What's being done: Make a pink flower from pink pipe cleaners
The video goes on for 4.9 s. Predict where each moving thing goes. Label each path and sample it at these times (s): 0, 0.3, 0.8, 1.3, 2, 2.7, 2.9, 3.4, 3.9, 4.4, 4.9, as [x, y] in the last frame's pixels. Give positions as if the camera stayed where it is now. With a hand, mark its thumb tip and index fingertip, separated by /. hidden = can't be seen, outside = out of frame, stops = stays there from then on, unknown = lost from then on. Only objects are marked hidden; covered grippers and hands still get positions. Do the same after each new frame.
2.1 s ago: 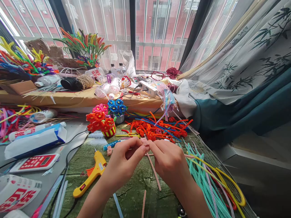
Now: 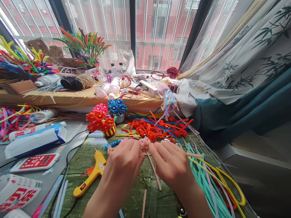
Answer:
pink pipe cleaner flower: [145, 144] [149, 140] [149, 146] [150, 149] [151, 149] [150, 148] [150, 148] [148, 147] [148, 145] [151, 142] [149, 146]
left hand: [140, 147]/[140, 159] [140, 144]/[139, 150] [151, 153]/[148, 160] [154, 154]/[153, 161] [154, 149]/[153, 156] [153, 150]/[152, 156] [153, 149]/[153, 155] [148, 149]/[147, 157] [142, 148]/[142, 159] [138, 141]/[137, 147] [149, 153]/[149, 158]
right hand: [153, 149]/[148, 149] [159, 142]/[151, 143] [156, 149]/[151, 158] [157, 152]/[155, 163] [158, 152]/[152, 158] [157, 151]/[152, 158] [158, 151]/[152, 156] [159, 151]/[152, 157] [158, 153]/[152, 162] [156, 146]/[151, 151] [153, 149]/[152, 160]

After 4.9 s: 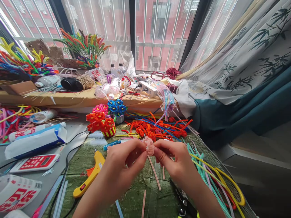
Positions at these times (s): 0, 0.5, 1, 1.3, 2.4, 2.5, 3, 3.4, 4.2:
pink pipe cleaner flower: [149, 146] [145, 148] [144, 152] [141, 157] [144, 151] [144, 151] [143, 155] [144, 153] [143, 148]
left hand: [149, 154]/[149, 158] [150, 148]/[149, 150] [147, 151]/[145, 160] [140, 155]/[138, 165] [147, 151]/[143, 164] [147, 151]/[142, 164] [143, 155]/[141, 167] [143, 154]/[140, 168] [137, 151]/[136, 163]
right hand: [152, 149]/[151, 161] [149, 151]/[146, 154] [148, 154]/[146, 161] [146, 158]/[142, 165] [150, 153]/[146, 159] [150, 153]/[146, 159] [149, 156]/[145, 162] [151, 154]/[147, 161] [149, 155]/[145, 156]

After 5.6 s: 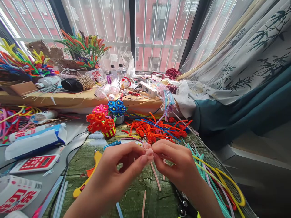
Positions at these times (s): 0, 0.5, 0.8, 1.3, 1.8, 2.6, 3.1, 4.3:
pink pipe cleaner flower: [149, 152] [146, 154] [145, 158] [144, 155] [143, 153] [149, 153] [145, 162] [143, 153]
left hand: [151, 161]/[152, 166] [150, 157]/[148, 164] [148, 160]/[145, 171] [146, 159]/[141, 174] [138, 156]/[137, 174] [135, 153]/[133, 163] [149, 154]/[149, 172] [141, 156]/[139, 169]
right hand: [152, 156]/[151, 163] [150, 156]/[147, 164] [148, 160]/[145, 167] [150, 157]/[145, 164] [149, 155]/[145, 164] [154, 153]/[152, 163] [150, 159]/[145, 164] [152, 153]/[146, 151]

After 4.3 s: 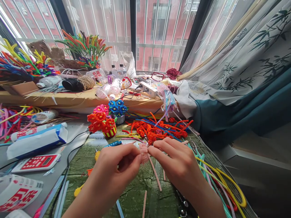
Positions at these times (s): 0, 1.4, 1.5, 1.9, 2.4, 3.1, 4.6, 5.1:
pink pipe cleaner flower: [144, 153] [150, 143] [152, 144] [158, 149] [156, 153] [162, 151] [165, 165] [160, 159]
left hand: [143, 156]/[140, 168] [123, 146]/[125, 157] [128, 149]/[129, 159] [148, 155]/[147, 162] [149, 155]/[149, 159] [152, 159]/[151, 155] [148, 168]/[151, 167] [143, 166]/[152, 172]
right hand: [153, 153]/[147, 151] [154, 149]/[149, 150] [153, 149]/[149, 150] [156, 151]/[153, 151] [152, 151]/[148, 150] [151, 154]/[153, 154] [158, 160]/[156, 178] [150, 161]/[149, 176]

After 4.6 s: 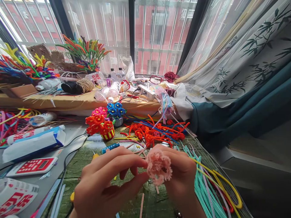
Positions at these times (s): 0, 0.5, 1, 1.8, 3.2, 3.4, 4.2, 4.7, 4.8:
pink pipe cleaner flower: [159, 167] [154, 161] [149, 151] [153, 153] [153, 165] stops
left hand: [142, 169]/[146, 168] [139, 168]/[146, 173] [144, 160]/[145, 154] [145, 160]/[144, 153] [136, 165]/[142, 164] [134, 166]/[140, 165] [136, 165]/[141, 168] [134, 168]/[141, 168] [134, 168]/[141, 169]
right hand: [153, 162]/[150, 179] [145, 162]/[143, 177] [146, 161]/[144, 165] [146, 160]/[142, 166] [152, 162]/[143, 171] [152, 163]/[143, 174] [154, 163]/[143, 174] [155, 163]/[146, 178] [154, 163]/[147, 177]

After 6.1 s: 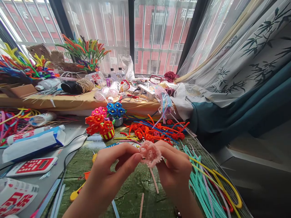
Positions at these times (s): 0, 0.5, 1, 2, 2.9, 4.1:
pink pipe cleaner flower: [151, 154] [147, 155] [148, 150] [154, 156] [149, 149] [147, 142]
left hand: [141, 155]/[142, 165] [142, 150]/[142, 157] [140, 152]/[139, 153] [140, 158]/[143, 158] [146, 154]/[143, 157] [140, 153]/[137, 147]
right hand: [152, 153]/[144, 166] [140, 153]/[135, 162] [147, 149]/[142, 160] [148, 156]/[143, 166] [145, 151]/[139, 157] [146, 147]/[136, 153]

